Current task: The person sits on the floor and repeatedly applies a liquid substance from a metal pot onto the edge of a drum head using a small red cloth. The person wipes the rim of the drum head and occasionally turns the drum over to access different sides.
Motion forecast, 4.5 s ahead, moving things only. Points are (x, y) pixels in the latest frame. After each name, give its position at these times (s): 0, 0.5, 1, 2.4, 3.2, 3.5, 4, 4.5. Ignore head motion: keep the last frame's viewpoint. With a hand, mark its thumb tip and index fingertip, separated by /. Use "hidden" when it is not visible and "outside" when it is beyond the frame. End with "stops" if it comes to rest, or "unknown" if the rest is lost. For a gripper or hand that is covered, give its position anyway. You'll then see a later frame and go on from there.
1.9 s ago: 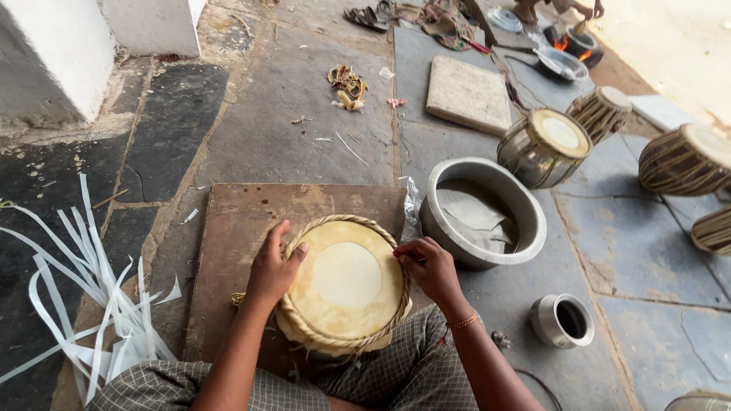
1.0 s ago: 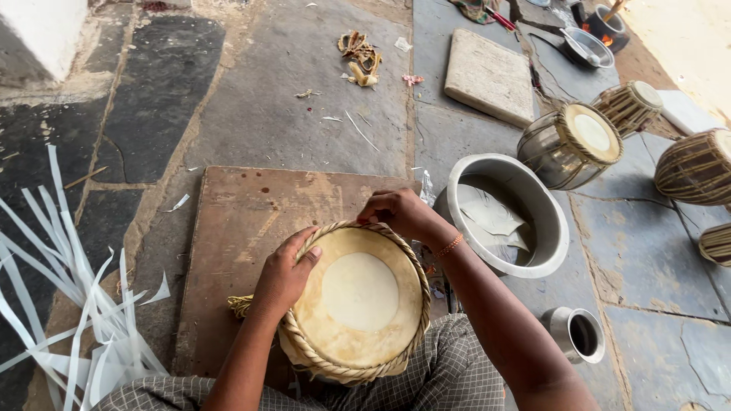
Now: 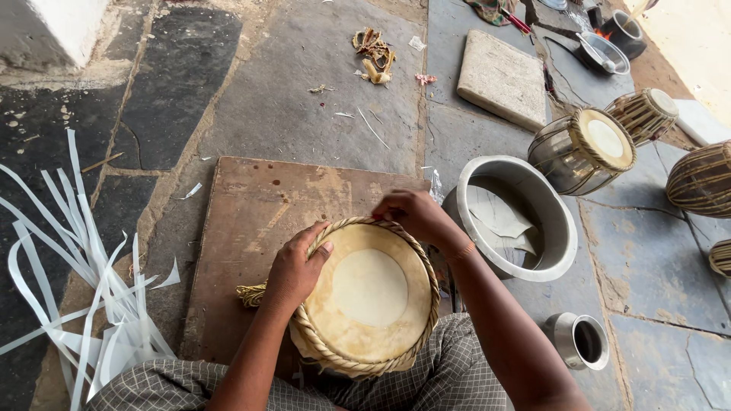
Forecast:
small red cloth: (380, 218) hidden hidden hidden (395, 251) (410, 239) (432, 223) (412, 219)
left hand: (331, 245)/(324, 223) (336, 244)/(328, 223) (334, 245)/(326, 225) (352, 252)/(339, 218) (348, 250)/(341, 221) (345, 248)/(341, 220) (344, 251)/(340, 223) (339, 245)/(334, 218)
right hand: (388, 213)/(378, 213) (387, 222)/(383, 215) (407, 247)/(414, 248) (374, 224)/(373, 219) (381, 253)/(379, 245) (381, 223)/(380, 219) (434, 227)/(433, 221) (409, 218)/(398, 211)

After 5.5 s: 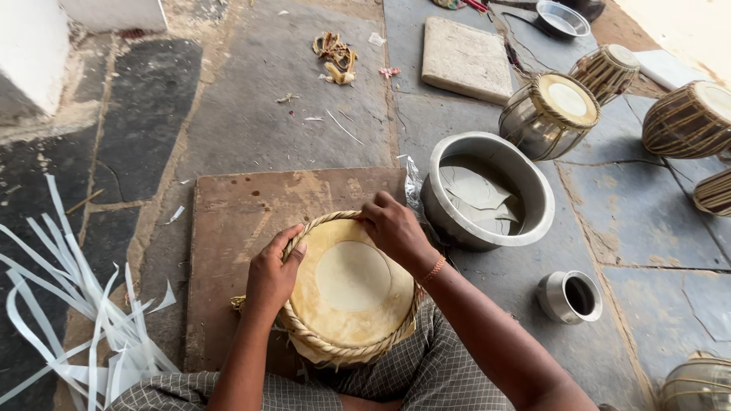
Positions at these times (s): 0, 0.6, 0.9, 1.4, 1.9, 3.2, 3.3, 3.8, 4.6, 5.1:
steel tabla drum with braided rim and yellow cord: (351, 288) (347, 287) (350, 282) (358, 282) (362, 284) (360, 281) (359, 279) (361, 276) (350, 275) (354, 268)
small red cloth: hidden hidden hidden (367, 209) (412, 247) (406, 321) (412, 301) (421, 285) (498, 208) (502, 197)
left hand: (306, 245)/(300, 226) (303, 241)/(294, 223) (308, 230)/(317, 213) (319, 229)/(326, 209) (321, 232)/(327, 212) (316, 233)/(324, 212) (316, 233)/(323, 213) (319, 233)/(326, 211) (303, 234)/(308, 211) (308, 227)/(314, 206)
right hand: (362, 222)/(367, 219) (486, 214)/(480, 212) (479, 227)/(481, 228) (367, 212)/(364, 206) (414, 249)/(415, 245) (412, 317)/(405, 312) (410, 297)/(406, 294) (423, 283)/(419, 285) (501, 206)/(495, 198) (495, 199)/(488, 191)

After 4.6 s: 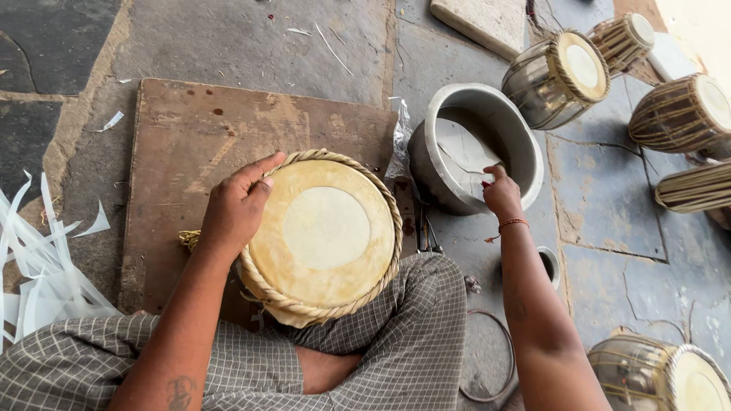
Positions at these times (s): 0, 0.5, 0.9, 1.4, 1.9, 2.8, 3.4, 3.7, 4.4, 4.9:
steel tabla drum with braided rim and yellow cord: (321, 236) (326, 231) (318, 235) (315, 241) (318, 238) (314, 231) (314, 239) (308, 251) (313, 244) (314, 251)
small red cloth: (485, 184) (495, 174) (368, 292) (380, 286) (404, 220) (369, 288) hidden hidden (313, 132) hidden
left hand: (271, 180)/(281, 154) (278, 173)/(288, 149) (268, 176)/(277, 153) (275, 182)/(281, 156) (273, 180)/(280, 158) (264, 163)/(268, 152) (192, 150)/(265, 161) (193, 151)/(258, 151) (278, 194)/(271, 164) (282, 202)/(275, 167)
right hand: (489, 183)/(485, 173) (487, 175)/(483, 165) (368, 298)/(360, 288) (395, 276)/(378, 279) (403, 220)/(401, 214) (369, 296)/(370, 288) (212, 268)/(212, 262) (243, 167)/(241, 159) (308, 138)/(304, 134) (277, 188)/(271, 182)

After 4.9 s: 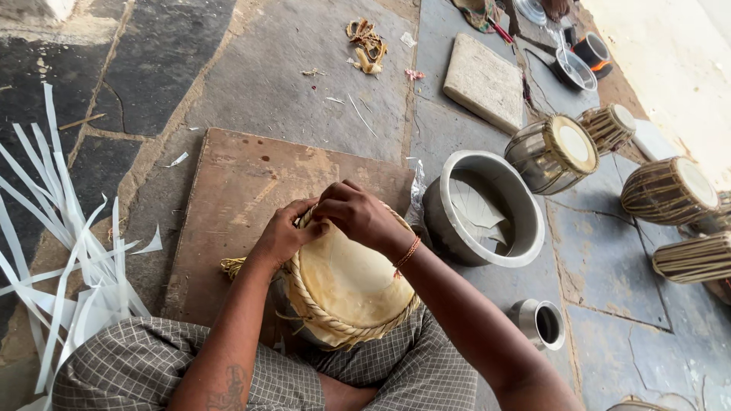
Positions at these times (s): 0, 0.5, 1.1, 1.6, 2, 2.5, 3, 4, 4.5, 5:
small red cloth: hidden hidden hidden (395, 206) (386, 203) (375, 200) (417, 256) (426, 232) (407, 275) (387, 288)
left hand: (327, 230)/(321, 203) (297, 200)/(319, 203) (311, 208)/(318, 200) (316, 209)/(321, 200) stops
right hand: (330, 217)/(326, 211) (311, 294)/(306, 293) (363, 196)/(360, 194) (392, 210)/(391, 203) (399, 227)/(405, 225) (372, 197)/(370, 194) (428, 259)/(417, 253) (434, 238)/(427, 228) (417, 283)/(410, 275) (390, 293)/(386, 288)

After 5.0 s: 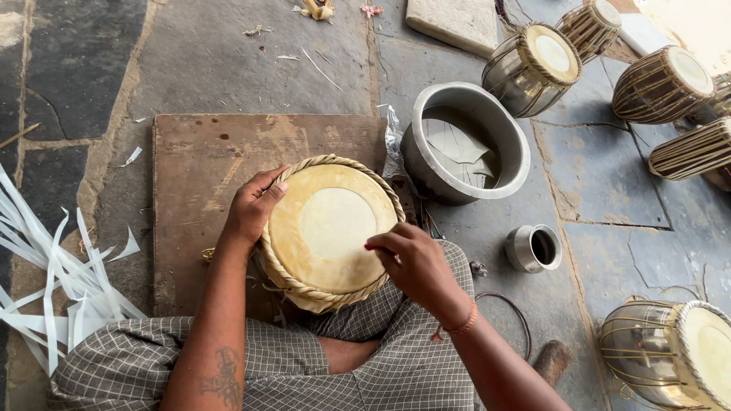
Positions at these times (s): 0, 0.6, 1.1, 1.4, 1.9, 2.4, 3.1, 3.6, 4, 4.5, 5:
steel tabla drum with braided rim and yellow cord: (331, 233) (330, 230) (327, 233) (328, 233) (329, 235) (326, 233) (323, 230) (309, 191) (292, 178) (316, 169) (310, 166)
small red cloth: (370, 247) (382, 233) (392, 223) (398, 217) hidden hidden (401, 205) (389, 198) (381, 192) (385, 200) (477, 283)
left hand: (285, 184)/(289, 168) (282, 183)/(286, 168) (280, 187)/(284, 170) (280, 184)/(284, 168) (281, 185)/(287, 174) (230, 169)/(283, 170) (279, 190)/(273, 170) (250, 153)/(248, 137) (227, 145)/(222, 127) (335, 206)/(318, 187) (332, 230)/(330, 196)
right hand: (374, 251)/(369, 247) (362, 284)/(359, 279) (382, 272)/(371, 276) (400, 221)/(399, 215) (335, 164)/(343, 161) (274, 281)/(275, 275) (407, 210)/(399, 201) (366, 203)/(366, 203) (380, 194)/(375, 183) (388, 200)/(389, 193) (476, 285)/(475, 274)

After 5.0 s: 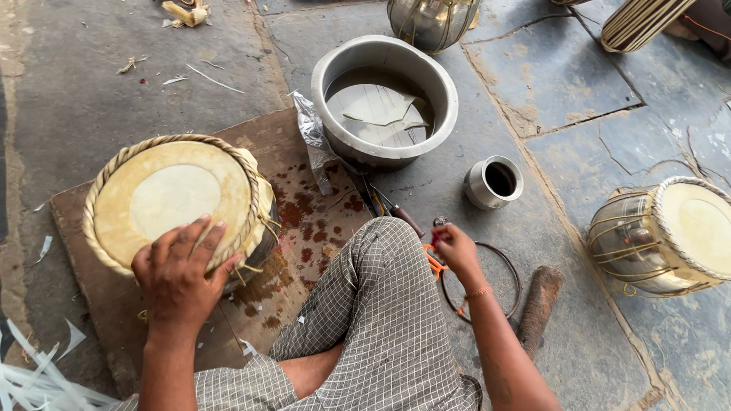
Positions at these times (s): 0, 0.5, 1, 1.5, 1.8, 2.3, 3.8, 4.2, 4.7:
steel tabla drum with braided rim and yellow cord: (180, 208) (144, 205) (104, 203) (69, 198) (69, 205) (66, 213) (64, 210) (69, 214) (60, 213)
small red cloth: (440, 239) (442, 280) hidden hidden hidden hidden hidden hidden hidden
small crumpled grey rag: (440, 223) (440, 223) (350, 202) (247, 299) (263, 153) (266, 100) (309, 285) (275, 257) (260, 304)
left hand: (238, 260)/(220, 228) (121, 208)/(113, 181) (19, 226)/outside outside outside outside outside outside outside
right hand: (438, 242)/(434, 231) (447, 233)/(448, 221) (356, 216)/(366, 209) (254, 291)/(253, 283) (271, 159)/(265, 163) (261, 101)/(260, 110) (307, 263)/(298, 264) (284, 241)/(282, 243) (272, 262)/(262, 264)

